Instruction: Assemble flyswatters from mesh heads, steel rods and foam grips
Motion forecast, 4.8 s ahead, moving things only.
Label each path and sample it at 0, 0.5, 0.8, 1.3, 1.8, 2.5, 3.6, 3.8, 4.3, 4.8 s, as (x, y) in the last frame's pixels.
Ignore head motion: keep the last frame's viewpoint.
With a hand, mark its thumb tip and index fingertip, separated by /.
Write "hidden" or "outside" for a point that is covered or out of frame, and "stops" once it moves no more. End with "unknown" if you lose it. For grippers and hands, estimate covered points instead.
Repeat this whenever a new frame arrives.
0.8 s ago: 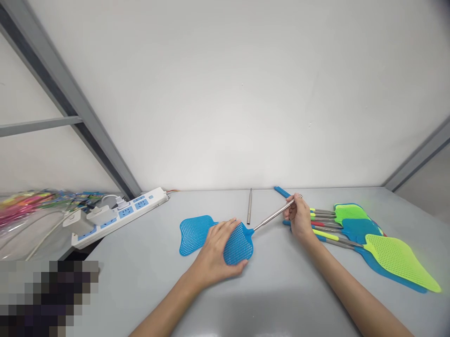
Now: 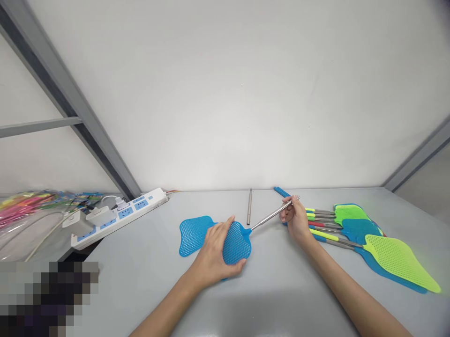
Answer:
blue mesh flyswatter head: (235, 247) (235, 248) (234, 247) (234, 246) (252, 254) (244, 256) (265, 286) (264, 286) stops
steel rod: (274, 214) (273, 215) (273, 214) (272, 214) (286, 215) (278, 219) (285, 227) (282, 228) stops
left hand: (240, 260)/(235, 218) (240, 260)/(234, 218) (240, 260)/(235, 219) (239, 257)/(235, 218) (248, 282)/(247, 232) (243, 264)/(258, 243) (271, 317)/(285, 282) (270, 315)/(284, 280) (269, 308)/(284, 279) (265, 301)/(282, 277)
right hand: (295, 197)/(284, 202) (294, 197)/(284, 203) (295, 198)/(283, 205) (292, 197)/(281, 203) (309, 194)/(297, 202) (290, 199)/(286, 205) (293, 202)/(298, 210) (292, 203)/(296, 212) (289, 204)/(294, 214) (287, 206)/(293, 216)

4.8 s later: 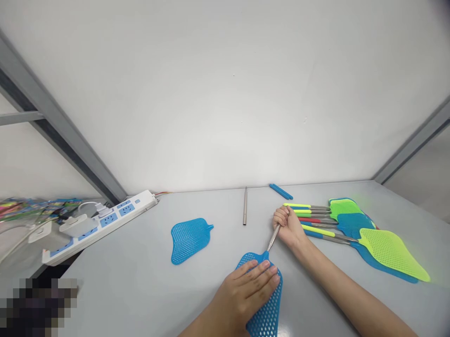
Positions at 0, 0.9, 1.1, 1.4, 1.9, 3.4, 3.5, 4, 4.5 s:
blue mesh flyswatter head: (262, 292) (254, 281) (237, 261) (235, 256) (233, 262) stops
left hand: (266, 310)/(283, 283) (254, 288)/(264, 260) (239, 253)/(239, 244) (228, 240)/(233, 236) (234, 246)/(234, 241) stops
right hand: (284, 204)/(290, 214) (285, 201)/(288, 207) (289, 198)/(290, 206) (291, 196)/(296, 207) (288, 201)/(294, 215) (293, 201)/(297, 217) stops

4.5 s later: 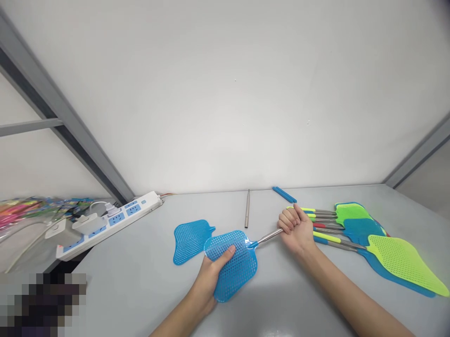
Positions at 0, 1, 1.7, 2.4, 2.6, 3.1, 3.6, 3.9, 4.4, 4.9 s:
right hand: (295, 205)/(300, 223) (294, 209)/(299, 227) (292, 208)/(299, 224) (289, 209)/(295, 224) stops

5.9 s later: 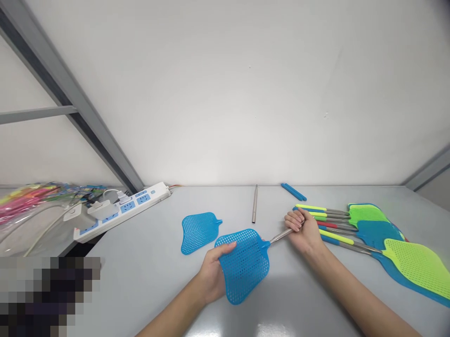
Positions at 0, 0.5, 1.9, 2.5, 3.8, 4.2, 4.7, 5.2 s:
blue mesh flyswatter head: (243, 264) (240, 259) (245, 254) (244, 252) (227, 236) (230, 234) (227, 231) (245, 238)
steel rod: (288, 231) (286, 228) (284, 198) (287, 197) (268, 198) (267, 193) (269, 193) (294, 186)
left hand: (235, 243)/(252, 242) (234, 237)/(248, 238) (241, 240)/(247, 238) (239, 238)/(246, 234) (224, 223)/(227, 217) (223, 222)/(225, 215) (222, 222)/(224, 213) (248, 249)/(251, 231)
right hand: (297, 209)/(305, 221) (296, 204)/(302, 217) (297, 163)/(293, 180) (298, 163)/(296, 178) (275, 193)/(271, 197) (269, 196)/(270, 198) (290, 174)/(276, 173) (331, 155)/(316, 163)

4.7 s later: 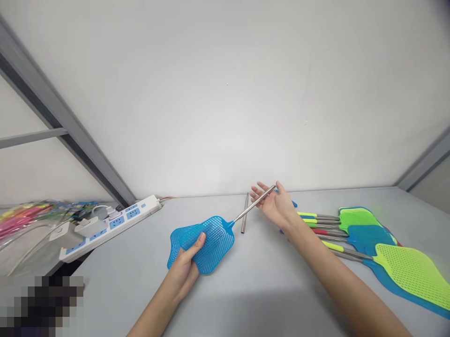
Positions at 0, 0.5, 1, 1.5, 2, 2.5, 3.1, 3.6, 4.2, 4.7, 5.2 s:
blue mesh flyswatter head: (212, 244) (228, 252) (233, 237) (224, 277) (219, 280) (185, 270) (176, 271) (176, 270) (178, 270) (181, 267) (181, 272)
steel rod: (254, 203) (273, 196) (285, 197) (260, 217) (244, 215) (241, 238) (236, 251) (236, 251) (237, 249) (238, 248) (241, 255)
blue foam grip: (284, 198) (284, 198) (284, 198) (284, 198) (284, 198) (284, 198) (284, 196) (279, 198) (283, 184) (290, 182) (296, 232)
left hand: (205, 236)/(210, 225) (230, 264)/(235, 243) (232, 262)/(234, 236) (241, 290)/(232, 232) (231, 266)/(229, 253) (212, 244)/(207, 260) (207, 243)/(200, 263) (206, 242)/(200, 263) (208, 242)/(201, 262) (210, 243)/(203, 263) (212, 245)/(206, 266)
right hand: (275, 182)/(261, 183) (304, 165)/(290, 173) (323, 168)/(311, 185) (283, 181)/(279, 199) (258, 185)/(245, 195) (279, 185)/(281, 184) (280, 188)/(280, 191) (277, 190)/(275, 192) (284, 177)/(279, 178) (295, 174)/(284, 176) (296, 221)/(287, 224)

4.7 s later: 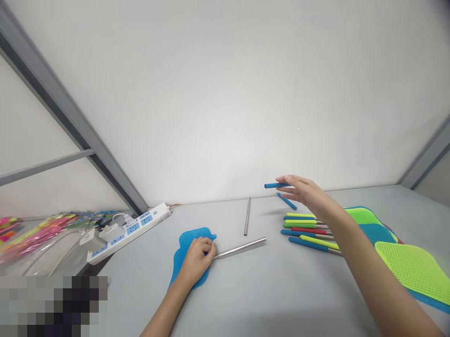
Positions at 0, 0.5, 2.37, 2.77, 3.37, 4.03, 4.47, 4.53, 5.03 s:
blue foam grip: (278, 185) (292, 234) (278, 244) (276, 245) (275, 247) (271, 248) (263, 267) (263, 266) (270, 256)
right hand: (286, 177)/(278, 180) (292, 221)/(284, 224) (283, 235)/(276, 245) (280, 236)/(274, 247) (283, 236)/(277, 248) (286, 236)/(279, 249) (281, 244)/(274, 257) (280, 245)/(273, 256) (303, 221)/(291, 222)

